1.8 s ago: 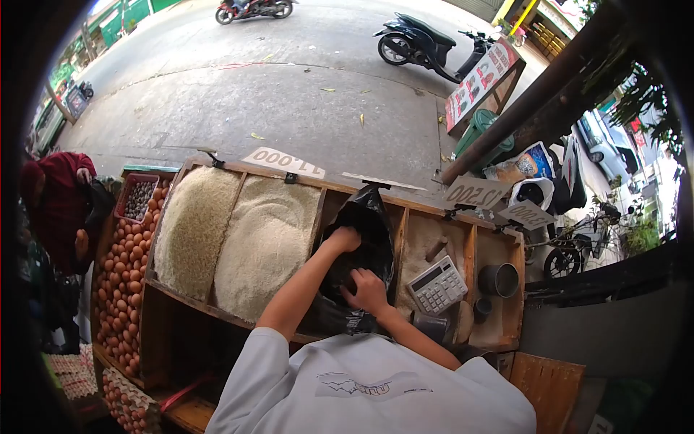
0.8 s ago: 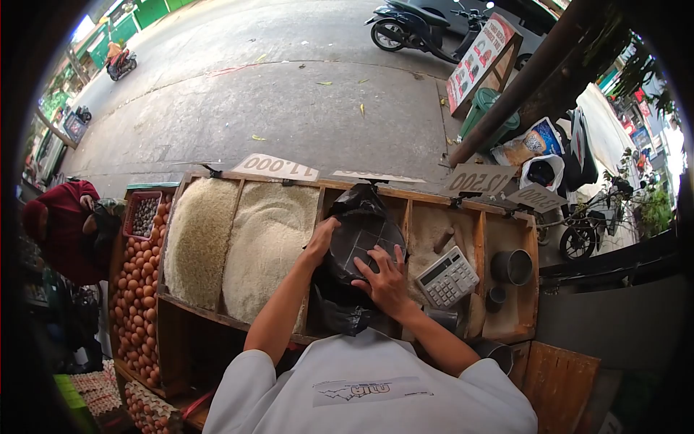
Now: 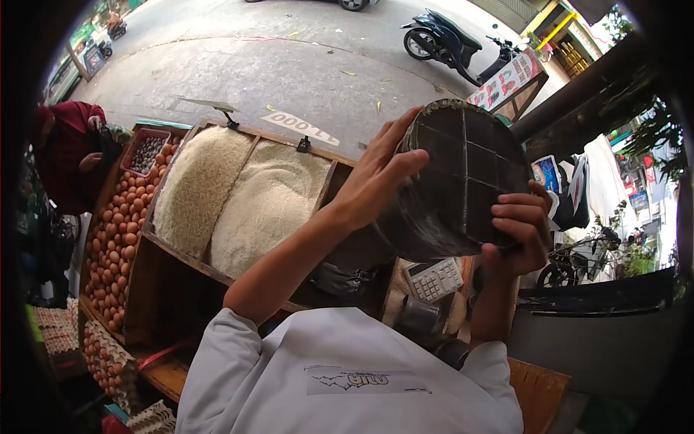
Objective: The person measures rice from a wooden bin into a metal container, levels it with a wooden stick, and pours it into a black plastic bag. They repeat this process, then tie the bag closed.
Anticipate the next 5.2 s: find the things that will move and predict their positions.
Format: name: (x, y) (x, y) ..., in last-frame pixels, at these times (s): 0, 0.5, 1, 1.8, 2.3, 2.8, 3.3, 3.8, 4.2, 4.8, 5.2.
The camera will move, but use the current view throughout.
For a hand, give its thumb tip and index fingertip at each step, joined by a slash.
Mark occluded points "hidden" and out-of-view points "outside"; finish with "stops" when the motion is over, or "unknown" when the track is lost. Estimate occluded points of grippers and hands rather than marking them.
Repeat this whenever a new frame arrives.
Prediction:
black plastic bag: (347, 269) (347, 269) (347, 269) (347, 269) (395, 238) (393, 238) (391, 240) (372, 229) (342, 231) (355, 229) (352, 227)
large metal measuring container: (455, 182) (422, 249) (447, 235) (526, 284) (525, 308) (512, 338) (506, 347) (511, 345) stops
left hand: (418, 155)/(419, 121) (364, 251)/(387, 246) (407, 221)/(405, 212) (350, 302)/(364, 266) (352, 292)/(361, 278) (349, 290)/(359, 273) (351, 292)/(361, 274) (346, 297)/(353, 279) (353, 291)/(343, 285) (345, 283)/(340, 280) (343, 288)/(321, 256)
right hand: (479, 242)/(499, 223) (384, 202)/(409, 196) (456, 172)/(476, 181) (538, 254)/(551, 269) (549, 295)/(557, 312) (507, 343)/(517, 349) (499, 361)/(504, 371) (438, 237)/(451, 218) (368, 184)/(367, 184) (403, 203)/(397, 197) (411, 216)/(413, 179)

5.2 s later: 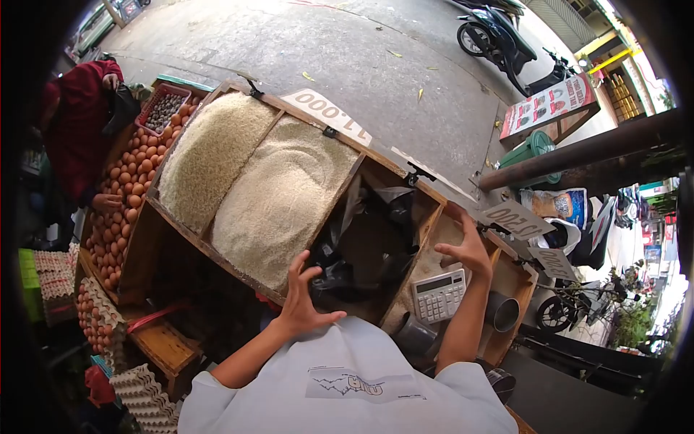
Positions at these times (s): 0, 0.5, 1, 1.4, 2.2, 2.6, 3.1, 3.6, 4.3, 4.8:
black plastic bag: (367, 247) (361, 258) (368, 262) (371, 257) (361, 265) (365, 267) (374, 268) (382, 258) (374, 265) (367, 251)
left hand: (343, 311)/(325, 276) (341, 241)/(343, 242) (346, 247)/(362, 254) (358, 240)/(363, 242) (368, 279)/(365, 269) (360, 272)/(366, 266) (360, 265)/(358, 263) (360, 249)/(363, 247) (363, 253)/(365, 249) (354, 270)/(363, 255)
right hand: (435, 248)/(446, 204) (376, 205)/(373, 204) (383, 226)/(381, 228) (354, 266)/(359, 243) (366, 243)/(365, 245) (364, 249)/(359, 243) (384, 250)/(379, 248) (368, 269)/(382, 261) (370, 254)/(378, 246) (406, 230)/(402, 228)

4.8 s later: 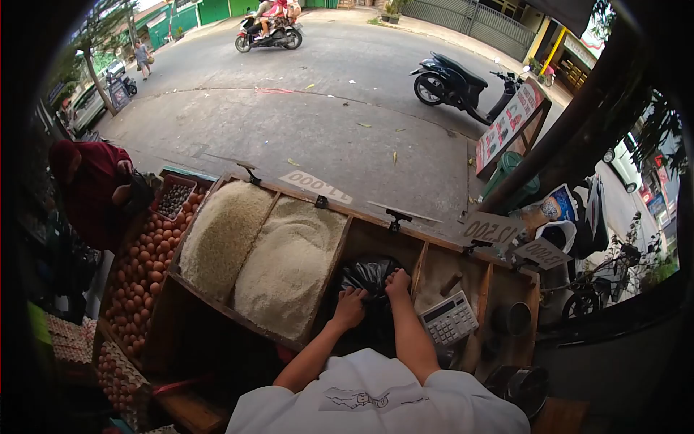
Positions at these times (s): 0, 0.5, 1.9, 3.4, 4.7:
left hand: (361, 308)/(366, 294) (342, 327)/(347, 316) (383, 294)/(384, 290) (370, 290)/(373, 281) (364, 299)/(368, 292)
right hand: (400, 269)/(396, 268) (396, 272)/(392, 271) (379, 290)/(382, 282) (373, 295)/(372, 293) (370, 296)/(373, 293)

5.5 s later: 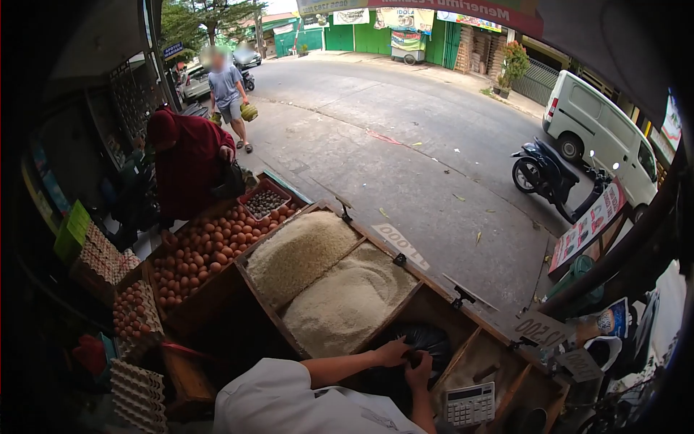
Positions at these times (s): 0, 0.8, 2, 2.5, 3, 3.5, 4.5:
black plastic bag: (418, 353) (409, 350) (406, 348) (409, 348) (406, 352) (400, 347) (393, 352)
right hand: (408, 361)/(415, 355) (422, 347)/(430, 341) (425, 344)/(422, 341) (420, 357)/(425, 355) (412, 354)/(415, 355) (431, 342)/(429, 342) (397, 348)/(402, 350)

